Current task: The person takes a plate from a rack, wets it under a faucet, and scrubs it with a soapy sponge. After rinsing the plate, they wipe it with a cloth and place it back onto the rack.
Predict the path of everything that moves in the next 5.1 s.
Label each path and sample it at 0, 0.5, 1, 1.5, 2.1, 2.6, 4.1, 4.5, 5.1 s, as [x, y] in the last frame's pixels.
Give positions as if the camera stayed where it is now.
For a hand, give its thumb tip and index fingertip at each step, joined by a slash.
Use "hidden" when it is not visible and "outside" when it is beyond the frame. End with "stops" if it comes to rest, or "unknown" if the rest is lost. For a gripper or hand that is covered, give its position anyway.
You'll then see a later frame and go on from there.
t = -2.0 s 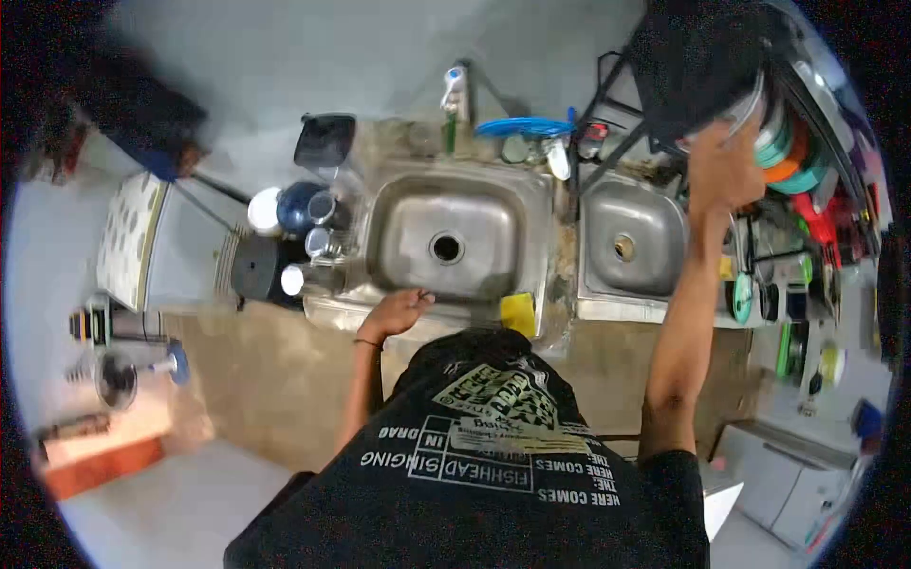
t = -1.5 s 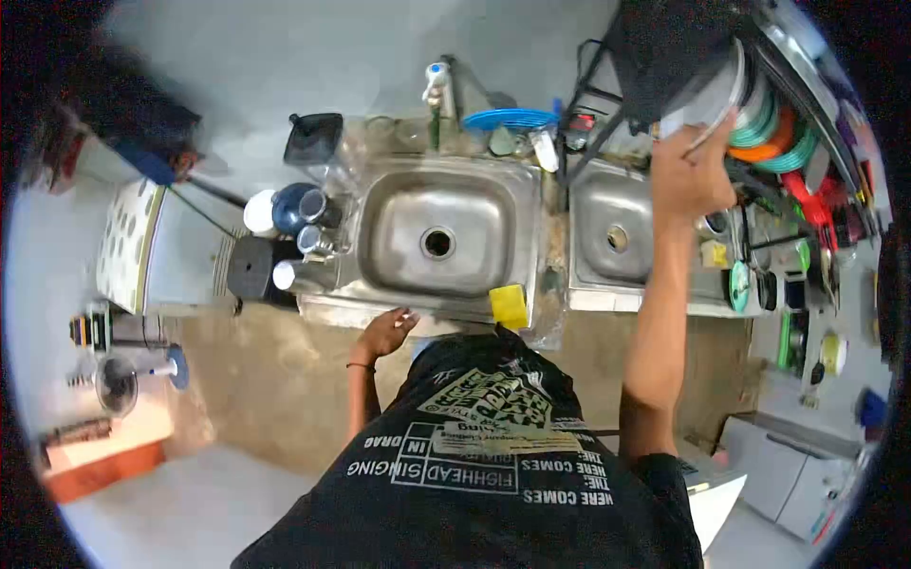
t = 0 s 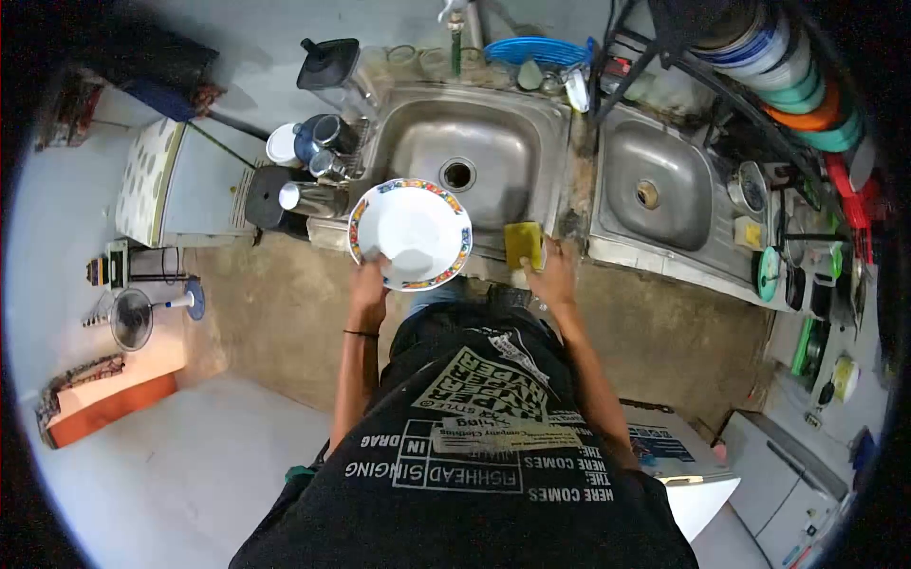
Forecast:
white plate with colorful rim: [410, 235] [393, 222] [400, 195] [407, 185] [418, 178] [436, 176] [439, 182] [436, 180] [421, 163]
yellow sponge: [522, 245] [514, 248] [514, 237] [494, 221] [423, 160] [519, 228] [529, 320] [537, 319] [483, 195]
left hand: [385, 261]/[388, 248] [364, 239]/[369, 234] [375, 198]/[375, 199] [389, 184]/[397, 186] [387, 195]/[396, 191] [414, 181]/[421, 181] [414, 186]/[416, 187] [409, 179]/[408, 183] [434, 158]/[453, 163]
right hand: [525, 260]/[547, 232] [518, 258]/[511, 237] [524, 227]/[513, 229] [500, 197]/[493, 207] [420, 162]/[434, 150] [542, 217]/[528, 222] [554, 315]/[537, 308] [562, 313]/[550, 310] [503, 181]/[498, 185]

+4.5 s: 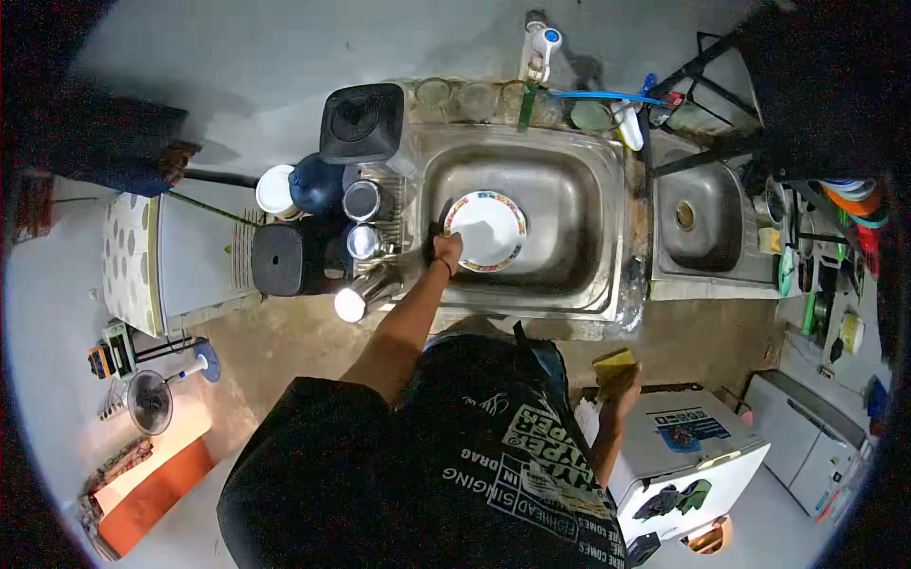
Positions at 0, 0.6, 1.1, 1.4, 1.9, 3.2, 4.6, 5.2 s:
yellow sponge: [615, 370] [581, 283] [516, 204] [512, 180] [486, 191] [518, 160] [459, 186] [447, 243]
left hand: [457, 237]/[453, 239] [531, 249]/[545, 247] [519, 203]/[520, 199] [515, 179]/[514, 168] [481, 181]/[493, 184] [513, 153]/[522, 150] [472, 180]/[470, 179] [459, 238]/[459, 240]
right hand: [641, 366]/[625, 360] [609, 274]/[594, 269] [584, 256]/[586, 246] [606, 175]/[602, 162] [545, 61]/[565, 58] [551, 62]/[554, 49] [523, 106]/[513, 100] [534, 228]/[533, 221]

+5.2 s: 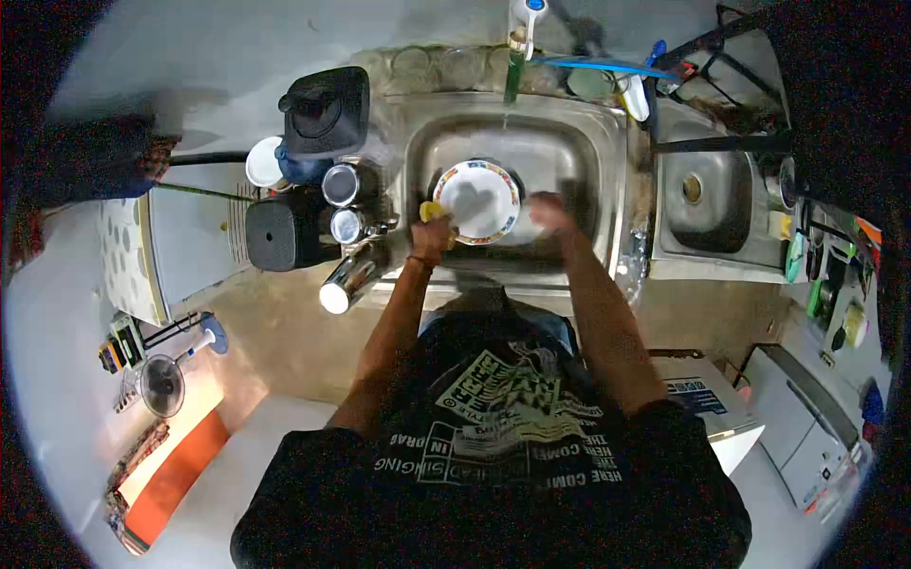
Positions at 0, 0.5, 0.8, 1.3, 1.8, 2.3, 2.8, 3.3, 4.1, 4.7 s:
white plate with colorful rim: [477, 202] [476, 200] [483, 193] [484, 161] [492, 153] [491, 156] [486, 161] [488, 173] [497, 212] [502, 248]
yellow sponge: [434, 219] [436, 228] [423, 207] [428, 198] [437, 202] [437, 205] [433, 206] [436, 213] [432, 218] [500, 218]
left hand: [447, 214]/[448, 215] [450, 224]/[445, 219] [438, 207]/[433, 207] [446, 188]/[447, 184] [465, 198]/[459, 182] [463, 202]/[459, 188] [458, 201]/[456, 189] [460, 210]/[458, 201] [450, 215]/[456, 212] [507, 241]/[500, 220]
right hand: [528, 200]/[527, 191] [515, 202]/[516, 200] [521, 194]/[520, 193] [528, 152]/[525, 148] [512, 133]/[540, 128] [517, 148]/[538, 133] [519, 173]/[537, 135] [535, 143]/[549, 127] [531, 227]/[530, 205] [541, 252]/[530, 240]

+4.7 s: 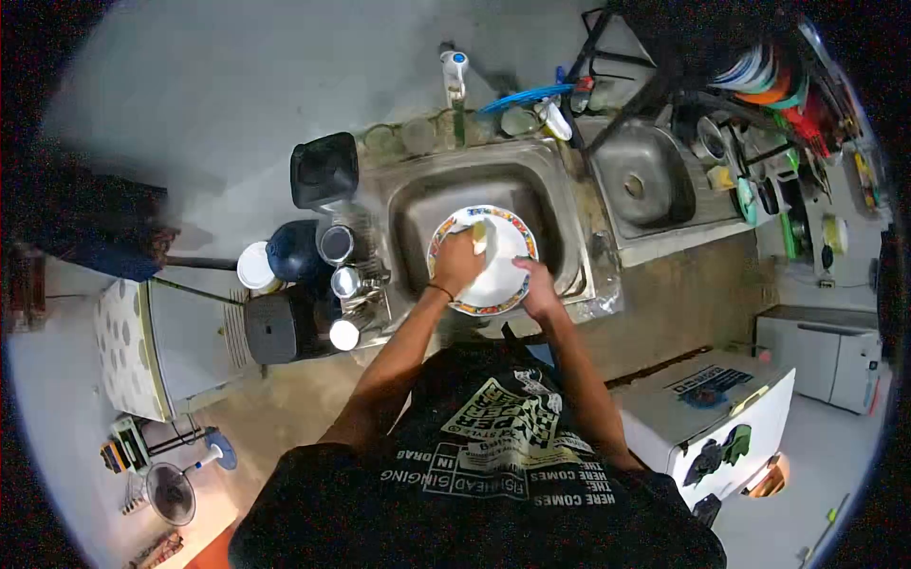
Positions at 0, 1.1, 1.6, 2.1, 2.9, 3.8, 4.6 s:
white plate with colorful rim: [484, 260] [507, 266] [501, 253] [502, 250] [510, 251] [520, 239] [530, 269]
yellow sponge: [475, 236] [500, 251] [505, 253] [515, 249] [499, 265] [503, 228] [517, 252]
left hand: [485, 249]/[475, 235] [504, 259]/[496, 245] [508, 273]/[503, 241] [512, 251]/[510, 228] [522, 266]/[507, 257] [470, 232]/[440, 224] [502, 298]/[506, 289]
right hand: [518, 261]/[506, 258] [537, 261]/[522, 258] [530, 249]/[519, 248] [536, 244]/[525, 242] [540, 252]/[536, 250] [558, 235]/[539, 230] [535, 252]/[526, 237]

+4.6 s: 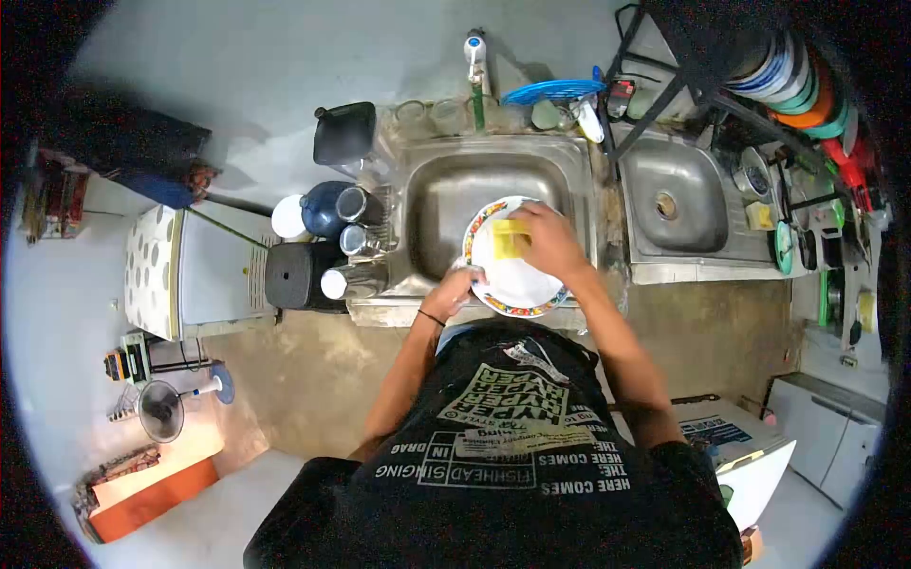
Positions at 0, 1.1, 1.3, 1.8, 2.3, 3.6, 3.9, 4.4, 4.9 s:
white plate with colorful rim: [518, 256] [524, 234] [521, 232] [534, 244] [533, 238] [506, 220] [507, 227] [518, 251] [490, 257]
yellow sponge: [510, 238] [528, 235] hidden hidden hidden [495, 228] [509, 214] [516, 226] [478, 244]
left hand: [484, 279]/[491, 272] [490, 265]/[492, 253] [484, 259]/[487, 250] [499, 268]/[507, 266] [496, 263]/[501, 253] [470, 252]/[480, 252] [473, 260]/[478, 263] [492, 281]/[499, 258] [468, 278]/[471, 268]
right hand: [522, 238]/[516, 222] [517, 223]/[526, 230] [512, 219]/[523, 213] [529, 209]/[536, 205] [533, 207]/[540, 203] [508, 254]/[506, 223] [519, 239]/[517, 211] [512, 248]/[519, 226] [475, 263]/[476, 244]

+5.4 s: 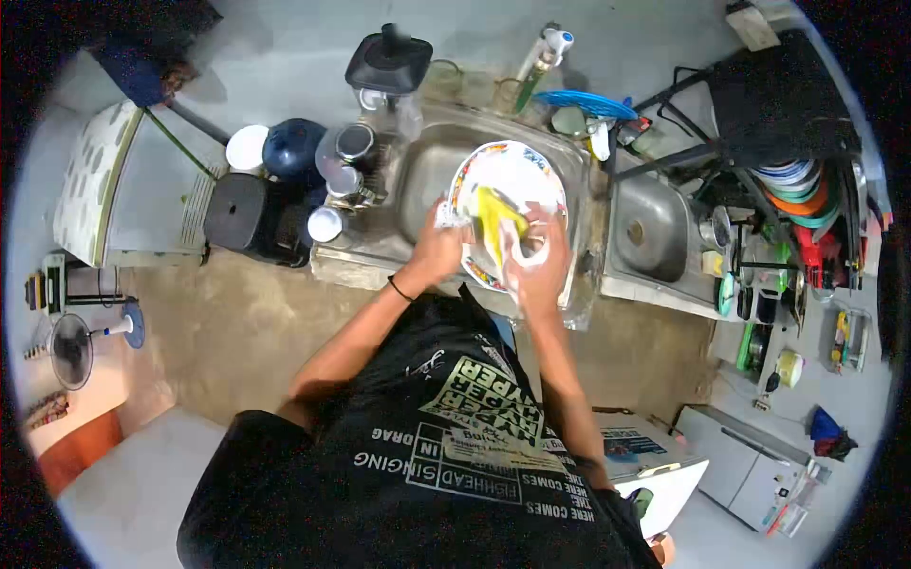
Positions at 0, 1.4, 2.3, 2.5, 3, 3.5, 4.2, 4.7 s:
white plate with colorful rim: [508, 215] [481, 200] [487, 198] [497, 206] [520, 229] [532, 252] [529, 210] [541, 215]
yellow sponge: [498, 223] [468, 234] [476, 229] [531, 195] [503, 165] [524, 201] [558, 169] [586, 192]
left hand: [464, 233]/[469, 223] [444, 213]/[449, 204] [446, 223]/[454, 220] [454, 220]/[461, 218] [470, 230]/[482, 206] [488, 247]/[502, 235] [482, 235]/[498, 198] [478, 243]/[502, 208]
right hand: [502, 233]/[526, 210] [474, 231]/[492, 222] [476, 236]/[490, 209] [515, 211]/[548, 189] [495, 200]/[512, 157] [509, 203]/[522, 174] [559, 176]/[580, 158] [595, 195]/[594, 190]

